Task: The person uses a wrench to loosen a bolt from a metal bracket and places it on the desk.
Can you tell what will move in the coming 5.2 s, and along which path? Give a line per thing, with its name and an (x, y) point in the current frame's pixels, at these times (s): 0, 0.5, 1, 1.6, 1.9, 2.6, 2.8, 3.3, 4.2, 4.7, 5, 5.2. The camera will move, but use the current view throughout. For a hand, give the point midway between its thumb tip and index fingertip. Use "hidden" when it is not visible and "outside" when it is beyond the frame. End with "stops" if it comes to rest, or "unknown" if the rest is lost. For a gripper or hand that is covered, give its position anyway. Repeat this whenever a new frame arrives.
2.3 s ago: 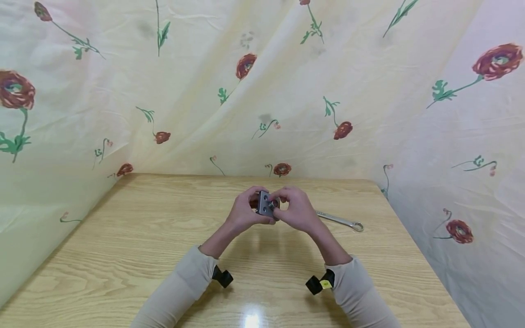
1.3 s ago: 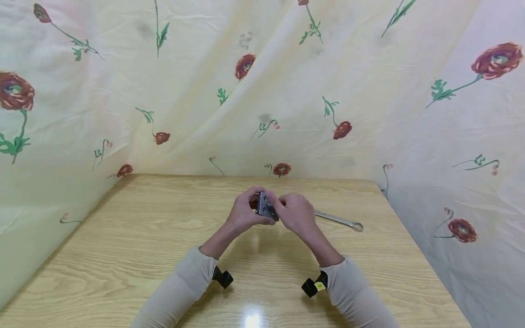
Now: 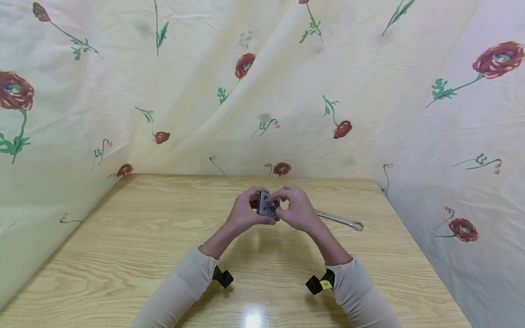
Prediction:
right hand: (281, 206) (283, 197) (279, 206) (279, 205) (280, 204) (281, 198) (283, 194) (280, 206) (281, 205) (282, 207) (281, 199) (286, 203)

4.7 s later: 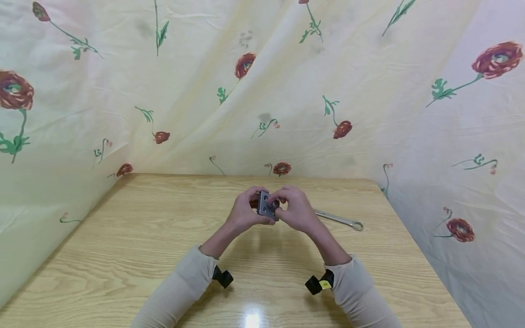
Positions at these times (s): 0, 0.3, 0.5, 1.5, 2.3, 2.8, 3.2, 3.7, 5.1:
right hand: (282, 207) (281, 199) (286, 203) (281, 206) (282, 207) (285, 195) (283, 206) (281, 206) (280, 201)

